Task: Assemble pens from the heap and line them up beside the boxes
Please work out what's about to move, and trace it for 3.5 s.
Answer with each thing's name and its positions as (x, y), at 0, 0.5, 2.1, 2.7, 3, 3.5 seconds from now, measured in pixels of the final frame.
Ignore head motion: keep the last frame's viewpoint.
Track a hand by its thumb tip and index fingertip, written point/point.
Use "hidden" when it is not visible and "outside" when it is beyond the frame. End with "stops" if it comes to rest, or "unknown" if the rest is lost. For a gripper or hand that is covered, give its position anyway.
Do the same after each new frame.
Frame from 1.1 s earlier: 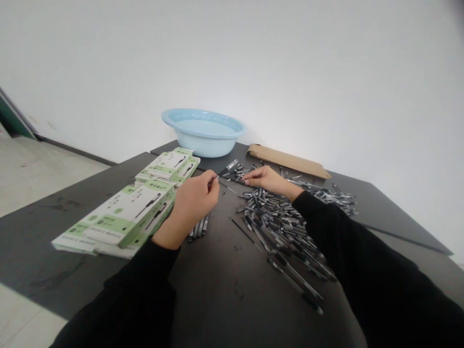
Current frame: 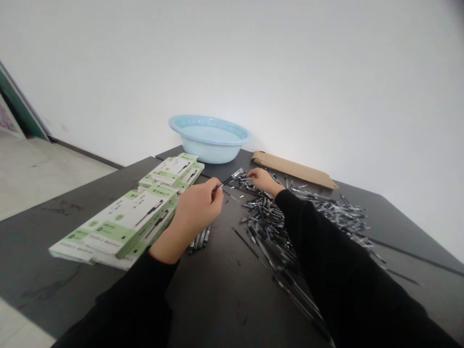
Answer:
black gel pen with clear cap: (228, 180) (230, 181) (246, 200) (320, 194) (337, 180) (324, 170)
left hand: (220, 189)/(220, 192) (221, 190)/(221, 192) (245, 206)/(241, 211) (319, 199)/(313, 206) (335, 187)/(327, 194) (322, 176)/(315, 183)
right hand: (254, 178)/(246, 178) (265, 169)/(256, 168) (323, 182)/(317, 179) (371, 210)/(361, 206) (360, 202)/(349, 198) (324, 191)/(315, 187)

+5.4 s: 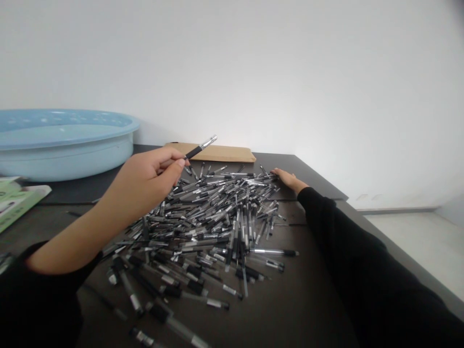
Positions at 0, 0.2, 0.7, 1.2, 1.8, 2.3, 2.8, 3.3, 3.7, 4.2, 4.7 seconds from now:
black gel pen with clear cap: (192, 154) (192, 154) (172, 169) (167, 255) (154, 279) (139, 274) (146, 273) (141, 271) (136, 276) (134, 261) (135, 252)
clear pen with black grip and cap: (151, 341) (151, 341) (151, 341) (151, 341) (151, 341) (151, 341) (181, 323) (182, 329) stops
left hand: (184, 164)/(183, 176) (184, 166)/(183, 176) (161, 183)/(163, 191) (157, 272)/(155, 282) (143, 296)/(158, 281) (123, 298)/(144, 279) (131, 292)/(149, 278) (127, 292)/(142, 280) (121, 294)/(134, 285) (117, 283)/(125, 281) (118, 276)/(133, 267)
right hand: (276, 169)/(270, 174) (275, 171)/(269, 175) (284, 174)/(278, 170) (294, 213)/(282, 212) (233, 296)/(225, 302) (186, 343)/(182, 319) (193, 335)/(194, 322) (196, 326)/(198, 310) (249, 272)/(235, 273) (279, 249)/(265, 247) (285, 244)/(273, 240)

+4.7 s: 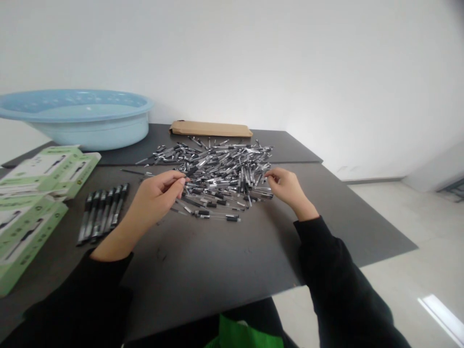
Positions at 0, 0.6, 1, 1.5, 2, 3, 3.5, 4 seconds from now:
black gel pen with clear cap: (189, 175) (188, 175) (186, 173) (189, 175) (188, 177) (187, 176) (172, 168) (167, 168)
clear pen with black grip: hidden hidden hidden hidden (264, 171) (286, 166) (282, 172) (277, 169)
left hand: (185, 182)/(188, 184) (186, 181)/(189, 185) (183, 180)/(186, 183) (186, 182)/(187, 184) (185, 183)/(187, 184) (185, 183)/(186, 183) (169, 174)/(173, 176) (165, 174)/(169, 178)
right hand: (272, 180)/(264, 180) (302, 178)/(297, 177) (294, 177)/(289, 173) (269, 174)/(262, 169) (267, 172)/(263, 171) (293, 172)/(290, 171) (288, 173)/(284, 171) (281, 172)/(286, 167)

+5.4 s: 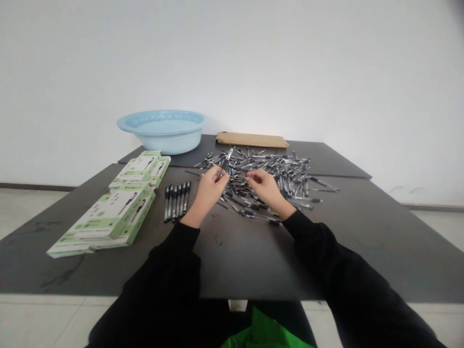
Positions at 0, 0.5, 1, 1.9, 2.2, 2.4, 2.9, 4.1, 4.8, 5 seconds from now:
black gel pen with clear cap: (225, 164) (246, 182) (249, 186) (251, 190) (250, 189) (248, 185) (242, 178) (245, 180) stops
left hand: (229, 176)/(226, 179) (254, 192)/(252, 195) (254, 194)/(247, 200) (256, 195)/(249, 204) (256, 194)/(249, 202) (253, 190)/(248, 199) (244, 185)/(241, 194) stops
right hand: (247, 180)/(245, 179) (259, 189)/(259, 192) (258, 191)/(258, 194) (255, 192)/(257, 200) (256, 191)/(258, 199) (266, 182)/(268, 190) (277, 193)/(281, 198) (265, 197)/(265, 196) (268, 193)/(267, 196) (269, 193)/(267, 194)

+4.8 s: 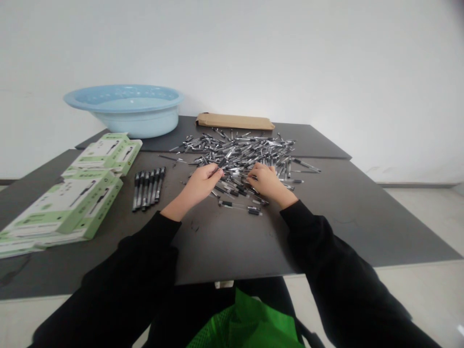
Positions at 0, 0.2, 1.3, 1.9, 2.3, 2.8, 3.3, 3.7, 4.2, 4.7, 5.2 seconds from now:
black gel pen with clear cap: (223, 163) (223, 163) (222, 164) (205, 149) (197, 147) (180, 140) (180, 142) (179, 147) (179, 143) (183, 143) (184, 145)
left hand: (224, 171)/(216, 181) (224, 171)/(216, 181) (224, 171)/(216, 181) (206, 158)/(208, 167) (198, 155)/(201, 163) (182, 148)/(185, 159) (183, 150)/(183, 160) (183, 152)/(183, 162) (182, 148)/(189, 158) stops
right hand: (249, 177)/(249, 181) (251, 177)/(249, 178) (246, 178)/(245, 180) (228, 215)/(226, 210) (230, 208)/(227, 200) (235, 206)/(233, 203) (237, 203)/(238, 202) (234, 202)/(237, 198) (213, 184)/(210, 183) (197, 183)/(201, 182) (202, 172)/(200, 173)

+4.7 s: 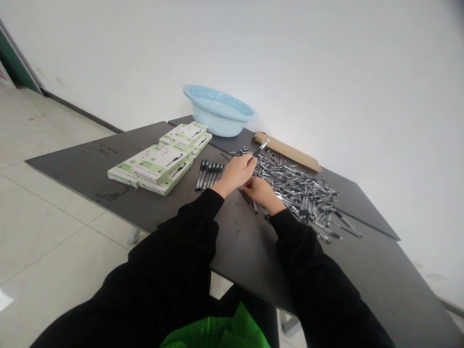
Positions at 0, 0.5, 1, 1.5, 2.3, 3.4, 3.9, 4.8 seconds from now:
black gel pen with clear cap: (256, 154) (255, 155) (256, 155) (257, 157) (265, 167) (274, 178) stops
left hand: (255, 159)/(255, 166) (256, 160)/(254, 167) (256, 160)/(255, 167) (257, 161)/(255, 168) (274, 179)/(269, 182) (284, 193)/(277, 193) stops
right hand: (244, 188)/(245, 189) (255, 182)/(251, 181) (261, 195)/(255, 195) (263, 199)/(257, 197) (290, 193)/(288, 187) (285, 199)/(283, 195) (286, 200)/(282, 196) (288, 199)/(289, 195)

